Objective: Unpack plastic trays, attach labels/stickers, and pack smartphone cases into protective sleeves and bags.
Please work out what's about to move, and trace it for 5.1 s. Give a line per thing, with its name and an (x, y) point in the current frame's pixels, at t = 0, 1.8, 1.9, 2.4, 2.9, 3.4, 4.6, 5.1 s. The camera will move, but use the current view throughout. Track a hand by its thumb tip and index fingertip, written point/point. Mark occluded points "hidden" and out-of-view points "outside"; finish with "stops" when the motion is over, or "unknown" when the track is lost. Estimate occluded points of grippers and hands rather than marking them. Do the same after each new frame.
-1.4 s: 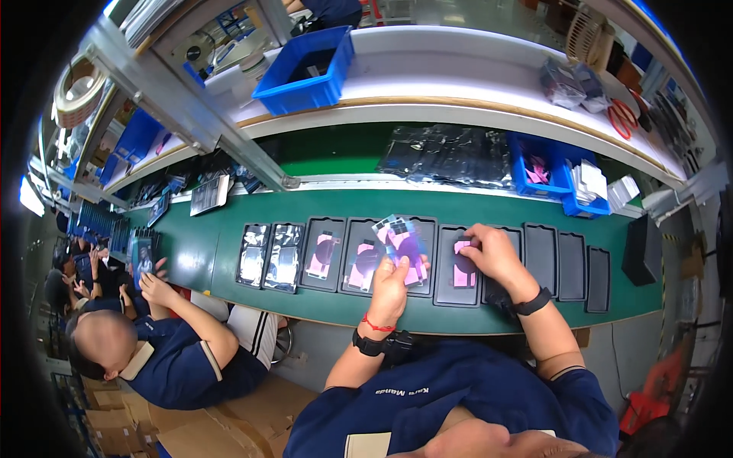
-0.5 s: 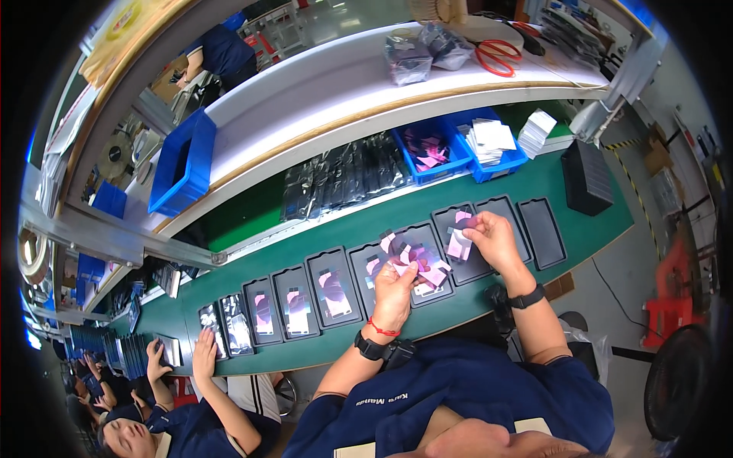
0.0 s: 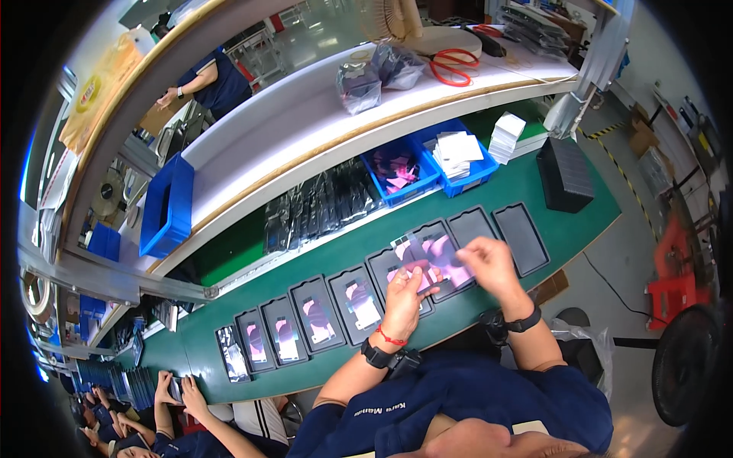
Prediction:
pink and black sticker: (456, 270) (477, 240) stops
stack of white cards: hidden (407, 208) (401, 218) (277, 342) (270, 358) (278, 352) (297, 333) (321, 325)
white card: hidden hidden hidden (288, 321) (256, 346) stops
left hand: (420, 269)/(426, 265) (405, 211)/(401, 199) (396, 225)/(393, 210) (283, 347)/(274, 336) (273, 363)/(253, 349) (277, 357)/(272, 349) (296, 339)/(293, 329) (317, 330)/(315, 318)
right hand: (459, 253)/(464, 256) (428, 204)/(422, 189) (418, 215)/(412, 201) (293, 317)/(292, 313) (273, 346)/(264, 339) (285, 334)/(284, 330) (328, 314)/(325, 300) (332, 310)/(324, 305)

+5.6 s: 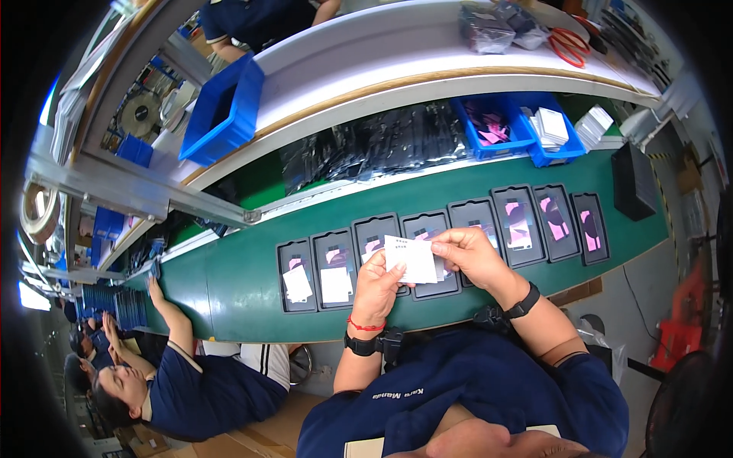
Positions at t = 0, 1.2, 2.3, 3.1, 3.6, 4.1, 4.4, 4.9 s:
stack of white cards: (410, 260) (455, 248) (515, 247) (569, 230) hidden hidden hidden hidden
black plastic tray: (590, 228) (590, 228) (590, 228) (590, 228) (590, 228) (566, 228) (563, 225) (557, 219)
shiny anti-static bag: hidden hidden hidden hidden hidden hidden (309, 166) (272, 189)
left hand: (402, 263)/(404, 251) (447, 253)/(448, 239) (505, 253)/(508, 240) (534, 220)/(531, 201) (528, 116)/(521, 109) (436, 176)/(433, 165) (312, 186)/(310, 152) (270, 209)/(279, 186)
right hand: (433, 247)/(428, 247) (481, 244)/(476, 238) (541, 232)/(542, 225) (581, 222)/(581, 223) (590, 231)/(601, 220) (573, 233)/(584, 218) (535, 215)/(541, 196) (338, 182)/(326, 171)

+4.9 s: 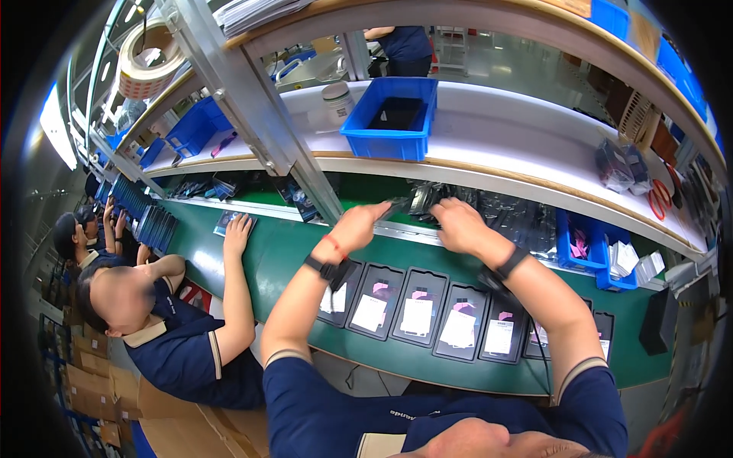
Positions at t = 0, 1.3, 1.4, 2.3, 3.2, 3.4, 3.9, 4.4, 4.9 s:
black plastic tray: (419, 307) (419, 307) (419, 307) (432, 296) (421, 307) stops
black plastic tray: (503, 327) (503, 327) (503, 327) (503, 327) (503, 327) (503, 327) (503, 327) (503, 327) (490, 319)
black plastic tray: (536, 339) (536, 339) (536, 339) (536, 339) (536, 339) (536, 339) (536, 339) (536, 339) (525, 325)
shiny anti-static bag: (393, 208) (336, 296) (336, 296) (336, 296) (336, 296) (336, 296) hidden hidden hidden
shiny anti-static bag: (426, 200) (378, 304) stops
shiny anti-static bag: hidden hidden (423, 200) (428, 294) (421, 306) stops
shiny anti-static bag: hidden hidden (453, 210) (442, 191) (463, 321) (465, 320) (465, 320) (465, 320) (453, 321)
shiny anti-static bag: hidden hidden hidden hidden (441, 204) (447, 204) (391, 219) (511, 317) (497, 318)
shiny anti-static bag: hidden hidden hidden hidden hidden hidden (434, 207) (517, 256) (532, 323)
left hand: (370, 222)/(389, 207) (388, 258)/(393, 242) (405, 238)/(419, 213) (437, 341)/(441, 308) (430, 242)/(433, 220) (436, 220)/(445, 185) (386, 235)/(389, 220) (480, 351)/(504, 330) (503, 371)/(509, 329)
right hand: (445, 231)/(439, 216) (423, 241)/(431, 234) (443, 211)/(447, 201) (432, 213)/(428, 198) (452, 373)/(465, 335) (473, 309)/(481, 296) (442, 214)/(439, 203) (533, 273)/(528, 253) (516, 373)/(521, 344)

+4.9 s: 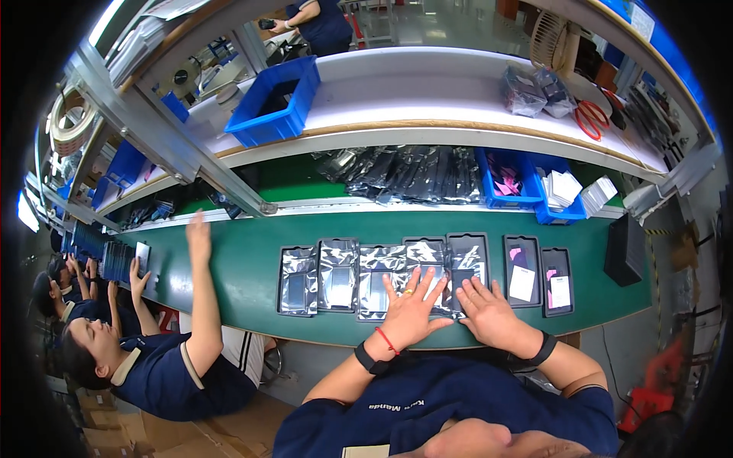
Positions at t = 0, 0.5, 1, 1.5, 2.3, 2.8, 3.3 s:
black plastic tray: (338, 275) (338, 275) (338, 275) (338, 275) (338, 275) (338, 275) (253, 279)
black plastic tray: (381, 282) (301, 269) (298, 275) stops
black plastic tray: (425, 273) (340, 262) (336, 267) stops
black plastic tray: (467, 273) (380, 255) stops
black plastic tray: (522, 270) (522, 270) (522, 270) (522, 270) (522, 270) (509, 262) (464, 270)
black plastic tray: (557, 281) (557, 281) (557, 281) (557, 281) (557, 281) (543, 270) (505, 255)
shiny anti-static bag: (338, 274) (338, 274) (338, 274) (338, 274) (338, 274) (338, 274) (252, 277)
shiny anti-static bag: (381, 281) (301, 267) (298, 274) stops
shiny anti-static bag: (425, 269) (339, 260) (336, 266) stops
shiny anti-static bag: (467, 268) (381, 251) (379, 257) stops
shiny anti-static bag: hidden hidden (355, 175) (305, 192) (522, 270) (509, 257) (463, 267)
shiny anti-static bag: hidden hidden (376, 181) (358, 183) (563, 265) (544, 266) (502, 252)
left hand: (449, 323)/(443, 278) (355, 312)/(353, 272) (341, 186)/(346, 164) (299, 204)/(296, 190) (512, 305)/(525, 286) (517, 313)/(518, 279) (298, 271)/(262, 269)
right hand: (465, 323)/(461, 291) (379, 304)/(372, 267) (387, 190)/(391, 178) (339, 179)/(338, 168) (570, 285)/(567, 267) (530, 313)/(543, 275) (498, 310)/(491, 279)

